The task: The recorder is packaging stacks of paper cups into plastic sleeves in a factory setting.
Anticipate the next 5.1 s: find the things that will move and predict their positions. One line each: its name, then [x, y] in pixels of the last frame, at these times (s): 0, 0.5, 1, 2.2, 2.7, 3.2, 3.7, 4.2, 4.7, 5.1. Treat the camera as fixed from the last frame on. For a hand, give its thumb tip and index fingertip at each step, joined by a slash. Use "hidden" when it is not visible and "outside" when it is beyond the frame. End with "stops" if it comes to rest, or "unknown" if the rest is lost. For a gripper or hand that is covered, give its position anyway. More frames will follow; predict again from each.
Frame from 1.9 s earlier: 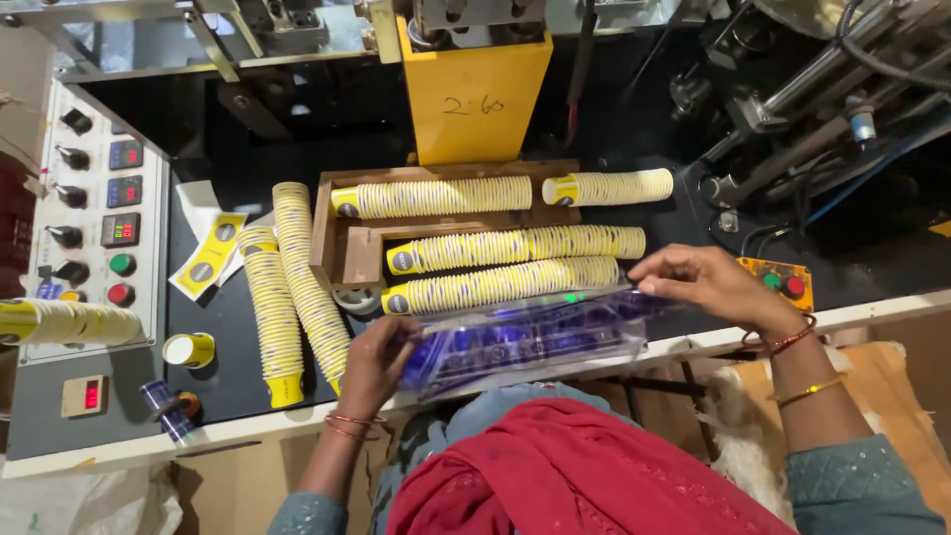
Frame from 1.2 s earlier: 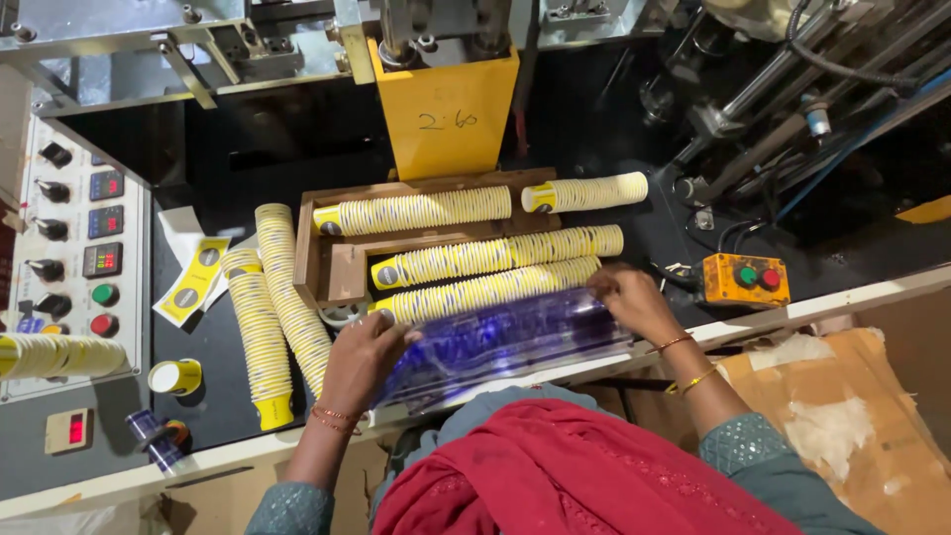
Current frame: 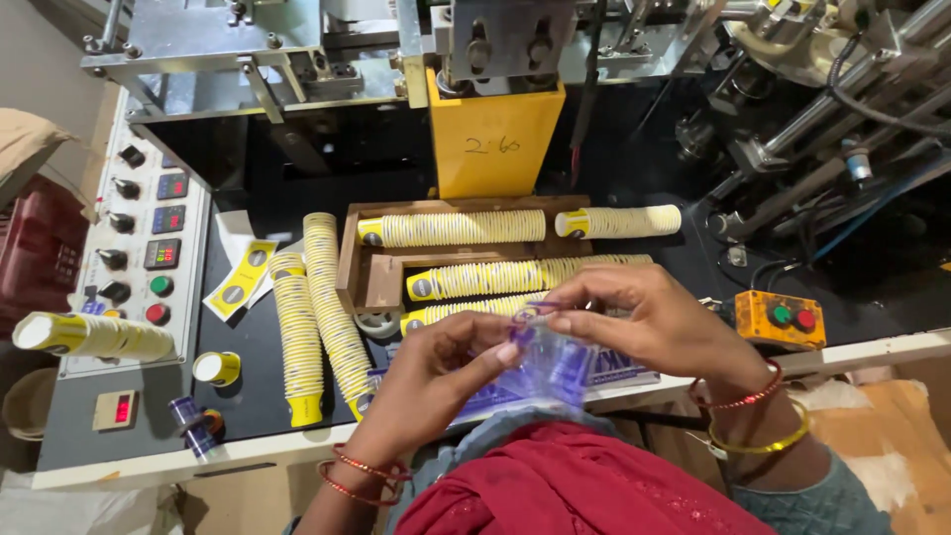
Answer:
long stack of yellow paper cups: [453, 227] [453, 227] [453, 227] [453, 227] [471, 253] [537, 281] [506, 326] [518, 327] [471, 330] [521, 369]
clear purple-printed plastic sleeve: [547, 361] [560, 367] [551, 353] [472, 304] [468, 307] [484, 243] [417, 220] [494, 154] [461, 312] [516, 346]
left hand: [509, 351]/[519, 338] [537, 357]/[518, 368] [534, 336]/[507, 362] [458, 251]/[454, 263] [386, 247]/[389, 242] [468, 193]/[466, 180] [408, 89]/[421, 85] [507, 257]/[502, 241] [520, 472]/[521, 466] [520, 281]/[523, 285]
right hand: [563, 317]/[546, 301] [564, 335]/[551, 315] [547, 338]/[540, 319] [485, 319]/[495, 316] [548, 257]/[556, 263] [520, 209]/[503, 135] [474, 270]/[447, 194] [545, 206]/[533, 191] [593, 463]/[587, 451] [566, 377]/[535, 322]

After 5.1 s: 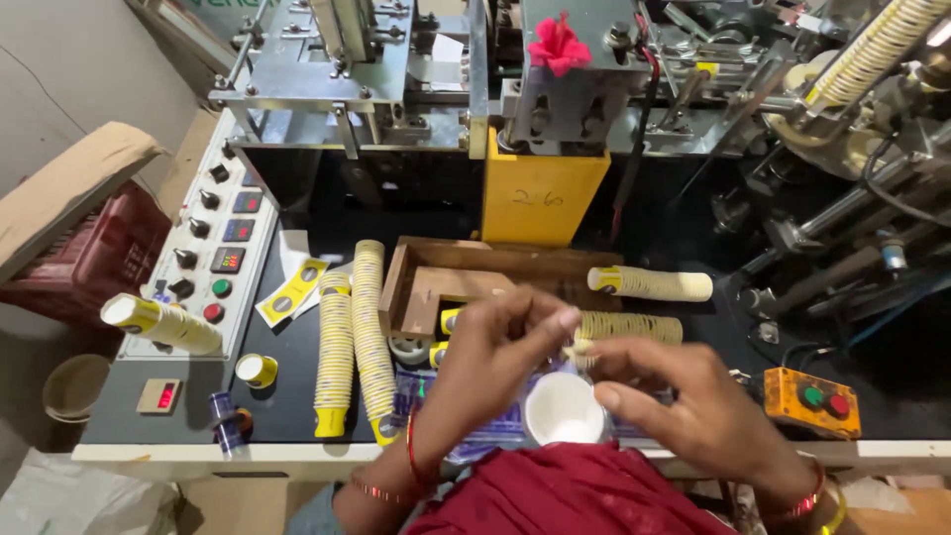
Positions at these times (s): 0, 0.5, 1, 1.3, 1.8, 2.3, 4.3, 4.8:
long stack of yellow paper cups: [565, 404] [633, 349] [640, 388] [617, 345] [607, 382] [720, 323] [517, 427] outside
clear purple-printed plastic sleeve: [562, 383] [609, 344] [680, 383] [618, 330] [591, 373] [719, 337] [505, 421] outside
left hand: [573, 323]/[573, 329] [615, 277]/[607, 282] [621, 288]/[622, 257] [641, 397]/[638, 276] [624, 316]/[612, 303] [503, 308]/[512, 299] [484, 418]/[473, 410] outside
right hand: [606, 418]/[580, 364] [635, 333]/[653, 239] [626, 395]/[643, 372] [660, 319]/[656, 326] [704, 270]/[707, 256] [542, 351]/[538, 337] [504, 368]/[489, 351] unknown

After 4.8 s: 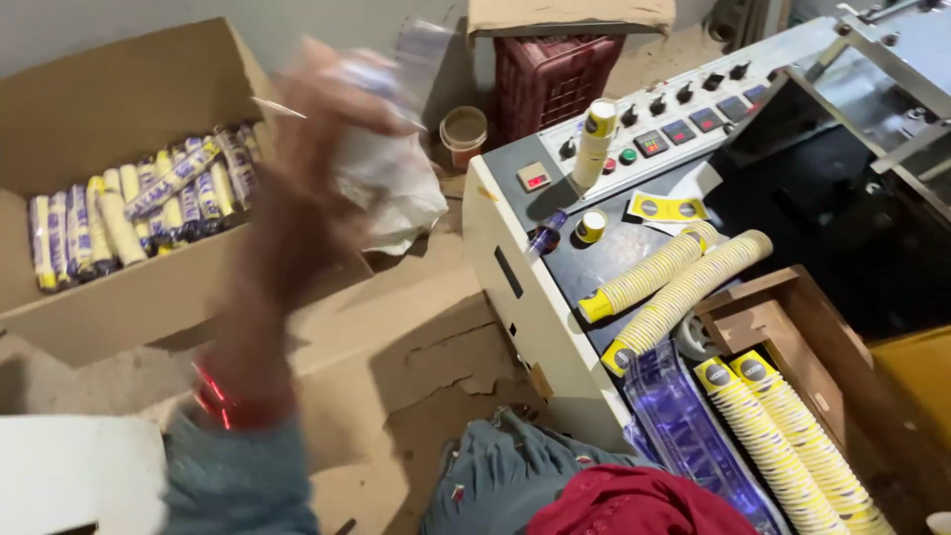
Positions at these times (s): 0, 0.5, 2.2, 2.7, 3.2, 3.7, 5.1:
stack of yellow paper cups: hidden outside [883, 375] [883, 375] [909, 398] [921, 412] outside
left hand: [415, 193]/[424, 138] [459, 216]/[452, 200] [729, 407]/[737, 400] [829, 452]/[832, 443] [915, 476]/[944, 474] outside [734, 520]/[742, 514]

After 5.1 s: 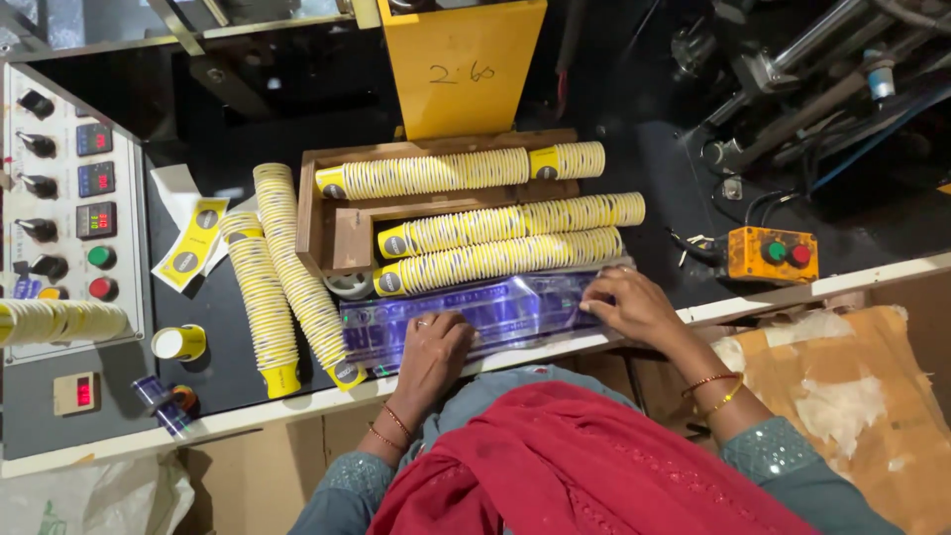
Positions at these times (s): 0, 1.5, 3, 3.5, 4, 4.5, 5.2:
clear purple-printed plastic sleeve: [513, 309] [579, 319] [524, 321] [538, 307] [521, 300] [472, 242] [515, 250]
left hand: [471, 339]/[469, 332] [570, 324]/[543, 264] [546, 323]/[503, 331] [537, 311]/[498, 324] [517, 285]/[519, 269] [464, 206]/[467, 213] [516, 251]/[497, 183]
right hand: [583, 310]/[590, 303] [623, 253]/[597, 234] [550, 296]/[553, 291] [549, 290]/[556, 295] [535, 278]/[544, 287] [481, 279]/[491, 270] [525, 256]/[523, 228]

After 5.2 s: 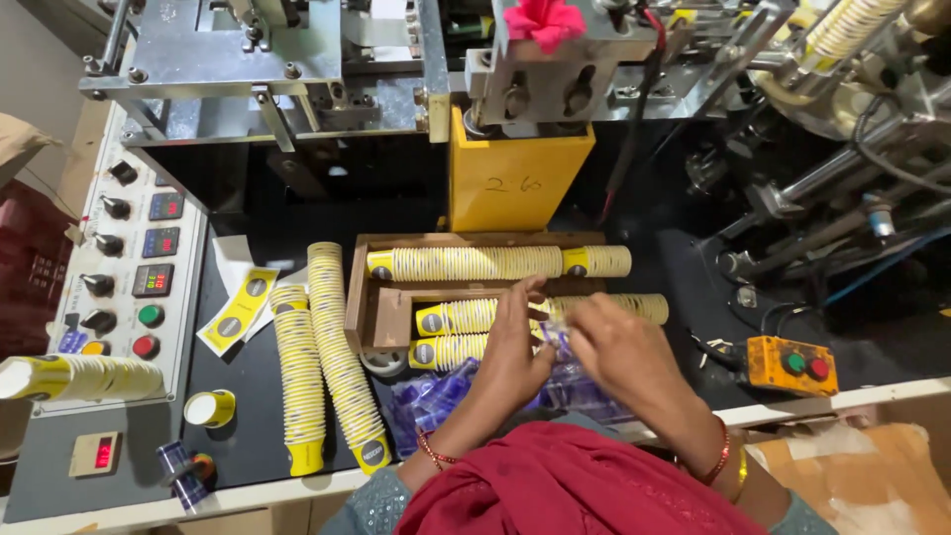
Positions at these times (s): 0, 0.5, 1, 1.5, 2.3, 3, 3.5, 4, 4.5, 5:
stack of yellow paper cups: [465, 263] [465, 263] [465, 263] [472, 268] [560, 389] [578, 407] [511, 391] [683, 461] [666, 432] [694, 454]
clear purple-printed plastic sleeve: [556, 342] [570, 388] [512, 369] [452, 344] [468, 383] [513, 215] [468, 342] [672, 430] [627, 384] [681, 431]
left hand: [554, 342]/[542, 280] [578, 360]/[579, 345] [485, 313]/[488, 323] [382, 271]/[385, 267] [510, 279]/[517, 259] [576, 366]/[593, 347] [607, 447]/[597, 435] [653, 494]/[693, 376] [627, 395]/[619, 355] [530, 363]/[550, 359]
right hand: [566, 349]/[566, 323] [583, 358]/[594, 356] [539, 410]/[553, 412] [548, 278]/[556, 279] [554, 309]/[514, 219] [591, 354]/[555, 310] [595, 501]/[590, 430] [654, 427]/[649, 407] [753, 358]/[723, 330] [586, 345]/[574, 348]

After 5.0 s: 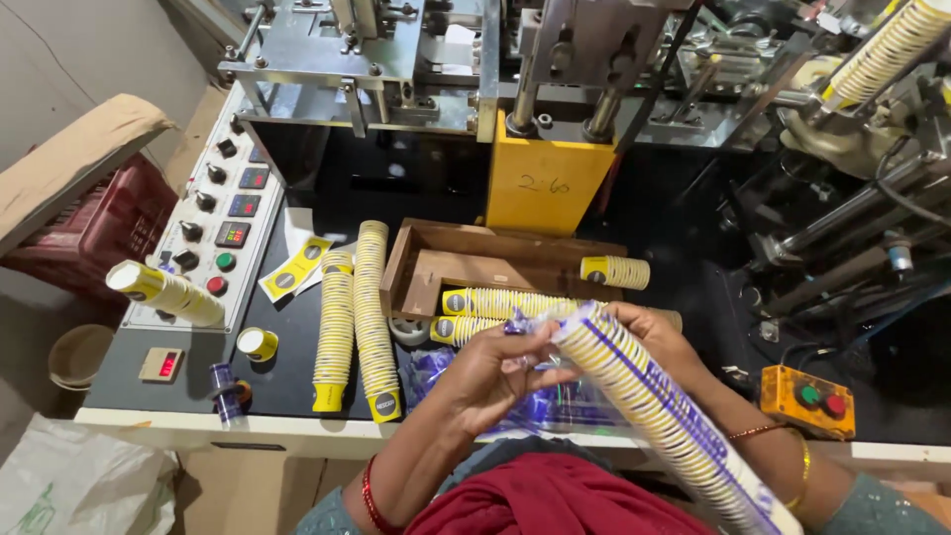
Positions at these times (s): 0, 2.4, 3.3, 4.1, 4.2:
short stack of yellow paper cups: [615, 272] [625, 268] [455, 245] stops
long stack of yellow paper cups: [468, 330] [468, 330] [574, 321] [594, 220] [604, 209]
left hand: [540, 328]/[559, 332] outside [484, 343]/[492, 320] [539, 291]/[554, 270] [523, 285]/[538, 261]
right hand: [595, 331]/[584, 335] [626, 254]/[646, 237] [657, 364]/[679, 338] [663, 277]/[675, 259] [669, 274]/[678, 259]

